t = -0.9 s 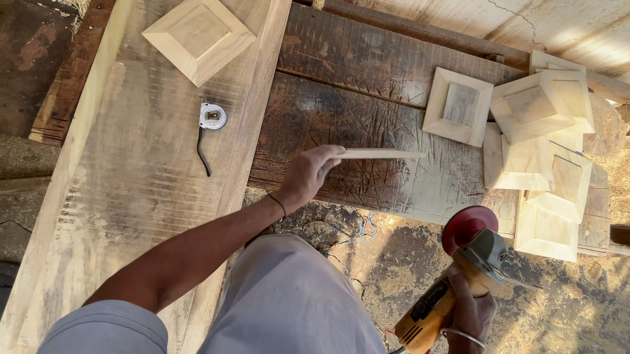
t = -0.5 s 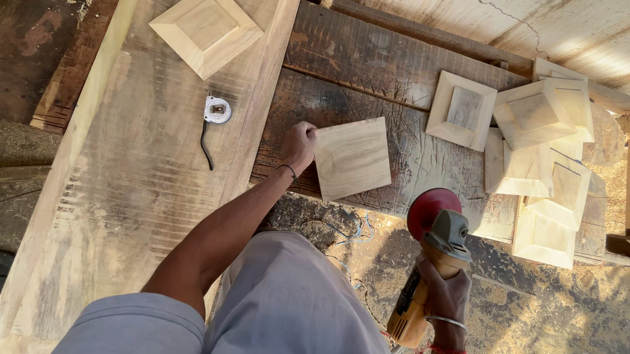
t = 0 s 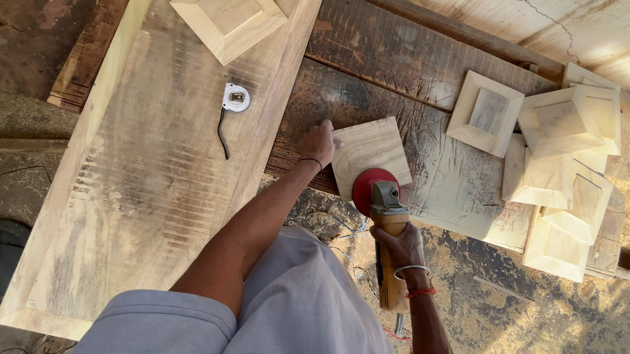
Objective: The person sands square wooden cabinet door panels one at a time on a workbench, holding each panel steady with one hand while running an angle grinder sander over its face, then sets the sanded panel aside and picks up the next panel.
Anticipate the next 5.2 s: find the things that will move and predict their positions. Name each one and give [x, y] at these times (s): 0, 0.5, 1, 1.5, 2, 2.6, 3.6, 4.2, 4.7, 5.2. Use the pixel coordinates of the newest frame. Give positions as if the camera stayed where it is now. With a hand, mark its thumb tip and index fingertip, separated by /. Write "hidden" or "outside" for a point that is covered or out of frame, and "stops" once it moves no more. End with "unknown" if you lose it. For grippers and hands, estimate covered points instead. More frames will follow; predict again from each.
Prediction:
yellow angle grinder with red sanding disc: [388, 231] [406, 223] [386, 233] [396, 230] [418, 227] [426, 228] [382, 217] [377, 221] [393, 229] [426, 239]
left hand: [343, 141]/[329, 133] [346, 140]/[336, 136] [345, 142]/[337, 131] [345, 142]/[341, 126] [345, 141]/[341, 125] [345, 140]/[342, 125] [345, 136]/[344, 125] [345, 139]/[345, 127] [343, 139]/[343, 127] [340, 141]/[330, 139]
right hand: [373, 230]/[381, 228] [392, 218]/[398, 218] [375, 230]/[383, 227] [382, 229]/[389, 226] [402, 220]/[407, 220] [409, 222]/[414, 220] [370, 217]/[379, 214] [365, 221]/[374, 217] [377, 228]/[385, 225] [415, 233]/[419, 234]

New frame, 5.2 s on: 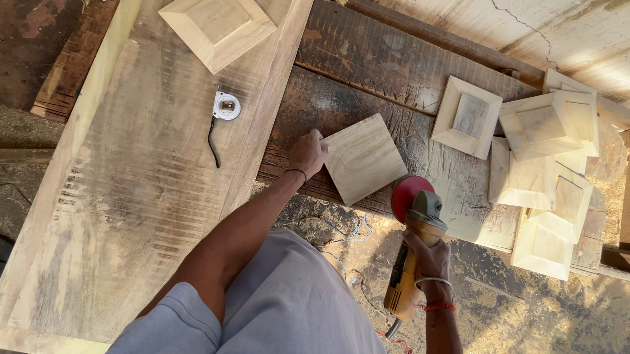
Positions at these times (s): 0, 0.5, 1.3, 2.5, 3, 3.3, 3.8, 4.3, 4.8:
square light wooden panel: [363, 159] [358, 170] [350, 170] [354, 172] [356, 170] [356, 169] stops
yellow angle grinder with red sanding disc: [416, 242] [422, 271] [388, 250] [392, 211] [401, 236] [378, 231] [393, 202] [367, 217] [375, 212]
left hand: [329, 147]/[320, 144] [346, 153]/[339, 147] [338, 150]/[325, 130] [340, 149]/[328, 137] [339, 148]/[328, 136] [338, 146]/[329, 135] [338, 144]/[330, 134] stops
right hand: [406, 237]/[409, 237] [412, 263]/[416, 262] [373, 248]/[383, 245] [378, 205]/[383, 204] [385, 228]/[391, 227] [365, 229]/[374, 227] [379, 195]/[383, 196] [353, 216]/[363, 212] [358, 211]/[366, 208]

